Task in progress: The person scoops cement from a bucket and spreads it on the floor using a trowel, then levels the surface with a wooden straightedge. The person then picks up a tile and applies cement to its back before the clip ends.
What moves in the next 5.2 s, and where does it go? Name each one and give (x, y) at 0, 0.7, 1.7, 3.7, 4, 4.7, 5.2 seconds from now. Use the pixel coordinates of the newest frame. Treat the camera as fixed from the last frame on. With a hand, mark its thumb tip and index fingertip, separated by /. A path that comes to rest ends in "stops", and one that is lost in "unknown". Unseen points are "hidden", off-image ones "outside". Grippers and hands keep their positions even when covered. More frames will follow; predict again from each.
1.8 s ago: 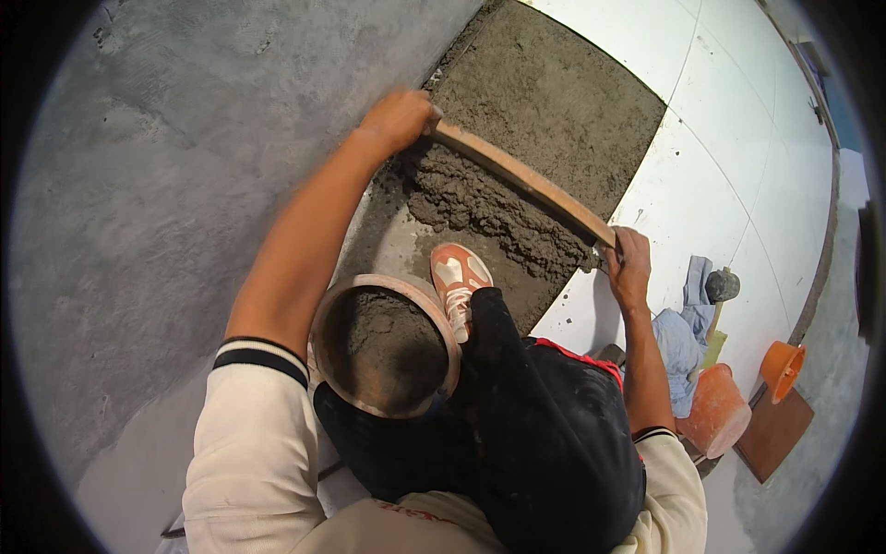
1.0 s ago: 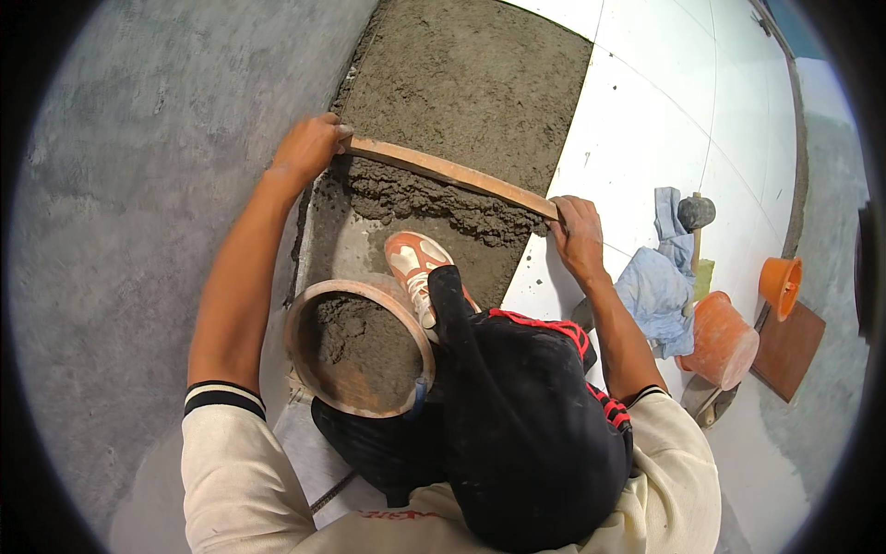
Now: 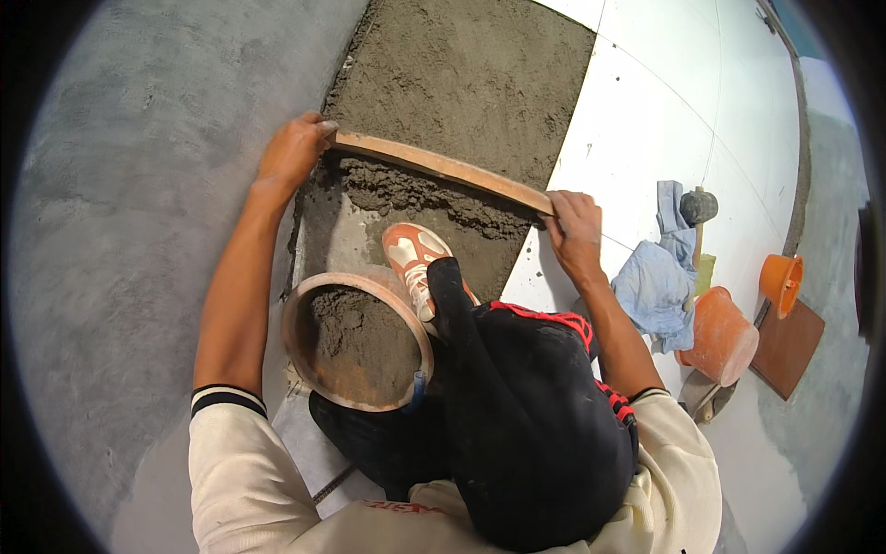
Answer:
wooden straightedge: (443, 166) (439, 178) (457, 130) (472, 97) (455, 145) (438, 184) (295, 275)
left hand: (324, 137)/(335, 127) (323, 146)/(323, 144) (330, 108)/(333, 106) (361, 68)/(359, 71) (344, 111)/(348, 111) (320, 182)/(320, 185) (296, 252)/(253, 224)
right hand: (547, 218)/(550, 197) (543, 224)/(547, 202) (560, 186)/(565, 165) (571, 158)/(575, 137) (561, 193)/(565, 174) (563, 205)/(560, 181) (259, 246)/(216, 246)

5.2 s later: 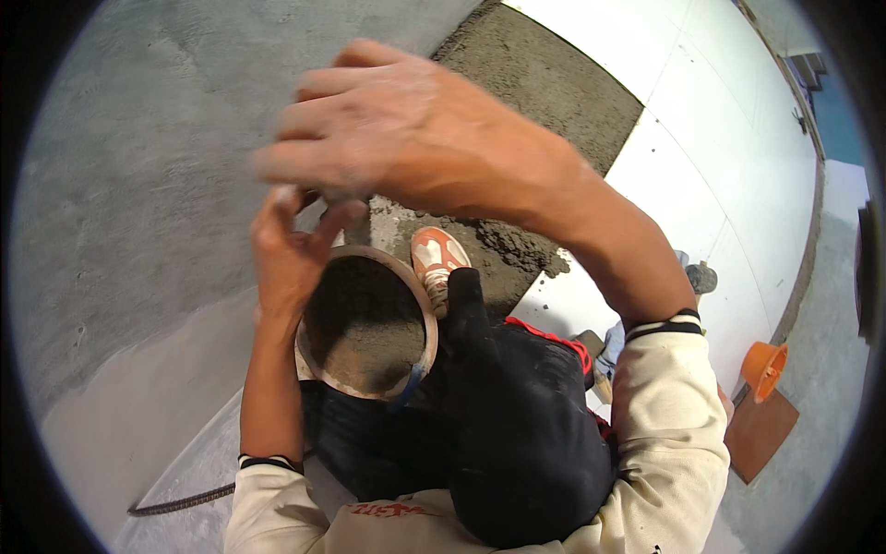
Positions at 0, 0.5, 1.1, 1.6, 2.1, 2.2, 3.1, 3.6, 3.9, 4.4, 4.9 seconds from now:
wooden straightedge: (354, 222) (224, 319) (228, 400) (246, 394) (247, 397) (245, 397) (243, 396) (242, 394) (242, 394) (246, 395) (249, 398)
wooden-handled cement trowel: (592, 355) (584, 356) (562, 304) (545, 278) (527, 268) (529, 262) (597, 225) (605, 215) (536, 238) (534, 134) (486, 170)
left hand: (350, 208)/(319, 169) (209, 332)/(204, 332) (188, 424)/(198, 427) (214, 410)/(221, 414) (200, 417)/(209, 415) (199, 418)/(208, 417) (200, 418)/(207, 421) (199, 423)/(204, 425) (199, 419)/(205, 422) (202, 418)/(206, 422) (208, 421)/(212, 426)
right hand: (349, 173)/(313, 156) (586, 370)/(603, 358) (546, 324)/(556, 326) (546, 297)/(539, 300) (525, 265)/(516, 272) (527, 259)/(518, 267) (615, 248)/(623, 245) (610, 228)/(600, 238) (524, 239)/(510, 243) (547, 133)/(527, 140) (501, 191)/(510, 198)

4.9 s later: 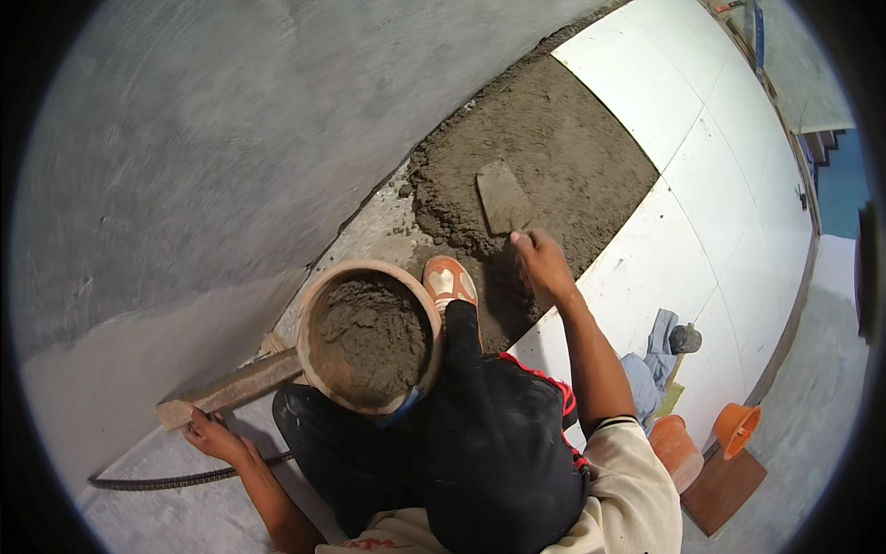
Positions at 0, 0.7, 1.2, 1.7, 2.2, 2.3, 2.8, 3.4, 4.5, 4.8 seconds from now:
wooden-handled cement trowel: (509, 212) (552, 128) (441, 258) (372, 347) (384, 324) (389, 314) (582, 269) (549, 250) (410, 304) (562, 280)
right hand: (521, 234)/(526, 242) (552, 139)/(557, 154) (471, 299)/(477, 280) (387, 351)/(405, 340) (419, 347)/(433, 323) (439, 349)/(445, 316) (591, 287)/(576, 294) (558, 274)/(563, 266) (463, 332)/(474, 307) (571, 308)/(569, 311)

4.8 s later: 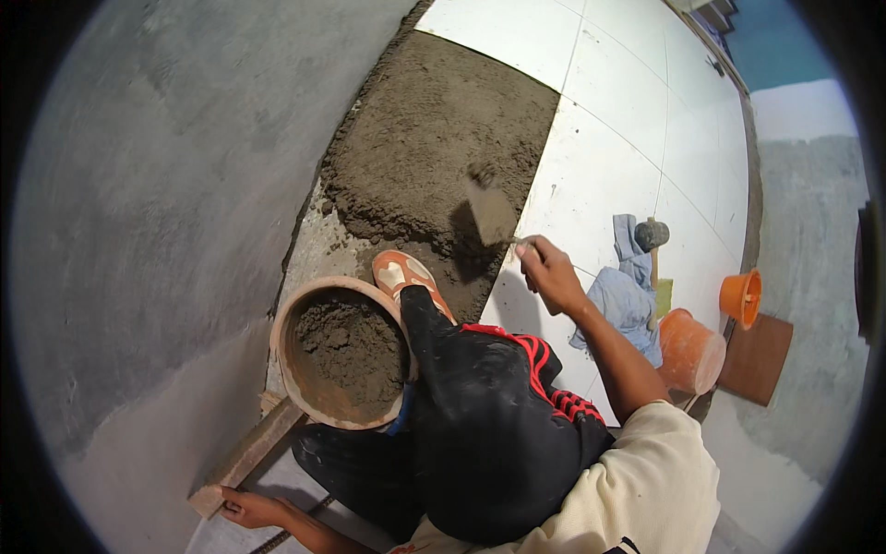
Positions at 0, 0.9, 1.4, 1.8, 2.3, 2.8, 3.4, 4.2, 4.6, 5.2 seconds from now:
wooden-handled cement trowel: (497, 226) (530, 130) (512, 158) (538, 168) (540, 122) (539, 128) (496, 245) (531, 109) (526, 99) (522, 103)
right hand: (516, 248)/(517, 253) (552, 148)/(558, 145) (530, 174)/(536, 176) (540, 184)/(531, 200) (545, 127)/(535, 143) (540, 132)/(531, 151) (505, 264)/(508, 280) (532, 117)/(545, 139) (519, 105)/(536, 119) (533, 117)/(546, 122)

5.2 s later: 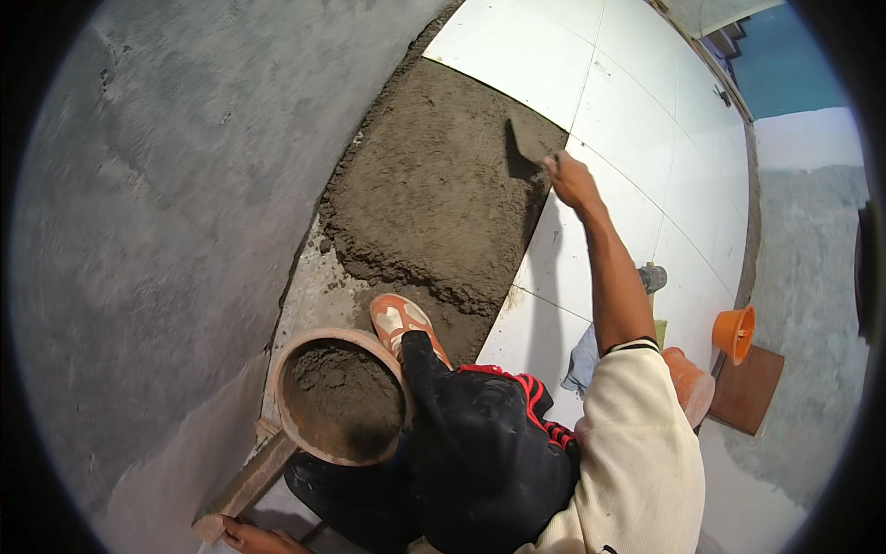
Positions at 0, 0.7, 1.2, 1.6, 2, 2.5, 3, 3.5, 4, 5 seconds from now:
wooden-handled cement trowel: (536, 147) (518, 122) (453, 80) (448, 76) (547, 125) (409, 264) (319, 306) (332, 301) stops
left hand: (220, 509)/(216, 517) (218, 519)/(223, 520) (223, 524)/(227, 520) (224, 526)/(226, 522) (224, 523)/(226, 520) (219, 519)/(223, 517) (227, 523)/(237, 523) (233, 513)/(233, 511) outside outside
right hand: (545, 159)/(557, 163) (520, 130)/(540, 148) (473, 85)/(486, 83) (468, 77)/(482, 78) (566, 128)/(576, 130) (457, 280)/(458, 255) (363, 323)/(356, 312) (562, 393)/(563, 389) (528, 477)/(526, 453) (402, 510)/(392, 488)

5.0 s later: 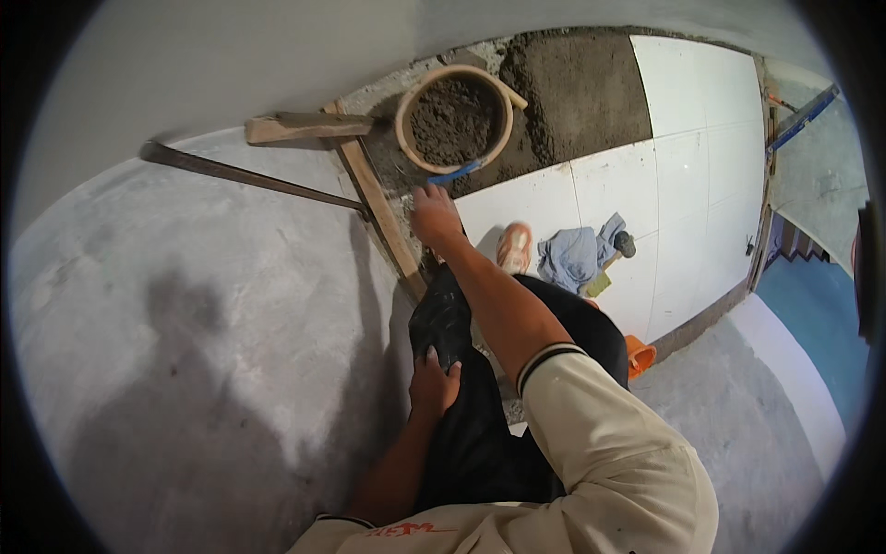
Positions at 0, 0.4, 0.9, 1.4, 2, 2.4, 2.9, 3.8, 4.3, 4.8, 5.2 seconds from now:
tan cement bucket with blue handle grip: (453, 120) (453, 120) (453, 120) (482, 156) (557, 259) stops
left hand: (457, 363)/(428, 346) (465, 370)/(439, 354) (462, 372)/(438, 355) (455, 363)/(432, 347) (459, 364)/(438, 348) (454, 350)/(434, 333) (398, 303)/(393, 284) (446, 429)/(428, 393) (403, 424)/(390, 400) (492, 452)/(472, 433) (526, 458)/(514, 448)
right hand: (413, 215)/(419, 196) (390, 196)/(404, 160) (393, 193)/(406, 167) (503, 191)/(505, 208) (566, 284)/(561, 292) (549, 327)/(548, 319) (500, 485)/(490, 487) (521, 470)/(515, 471) (551, 489)/(542, 482) (588, 476)/(585, 475) (609, 408)/(611, 398)

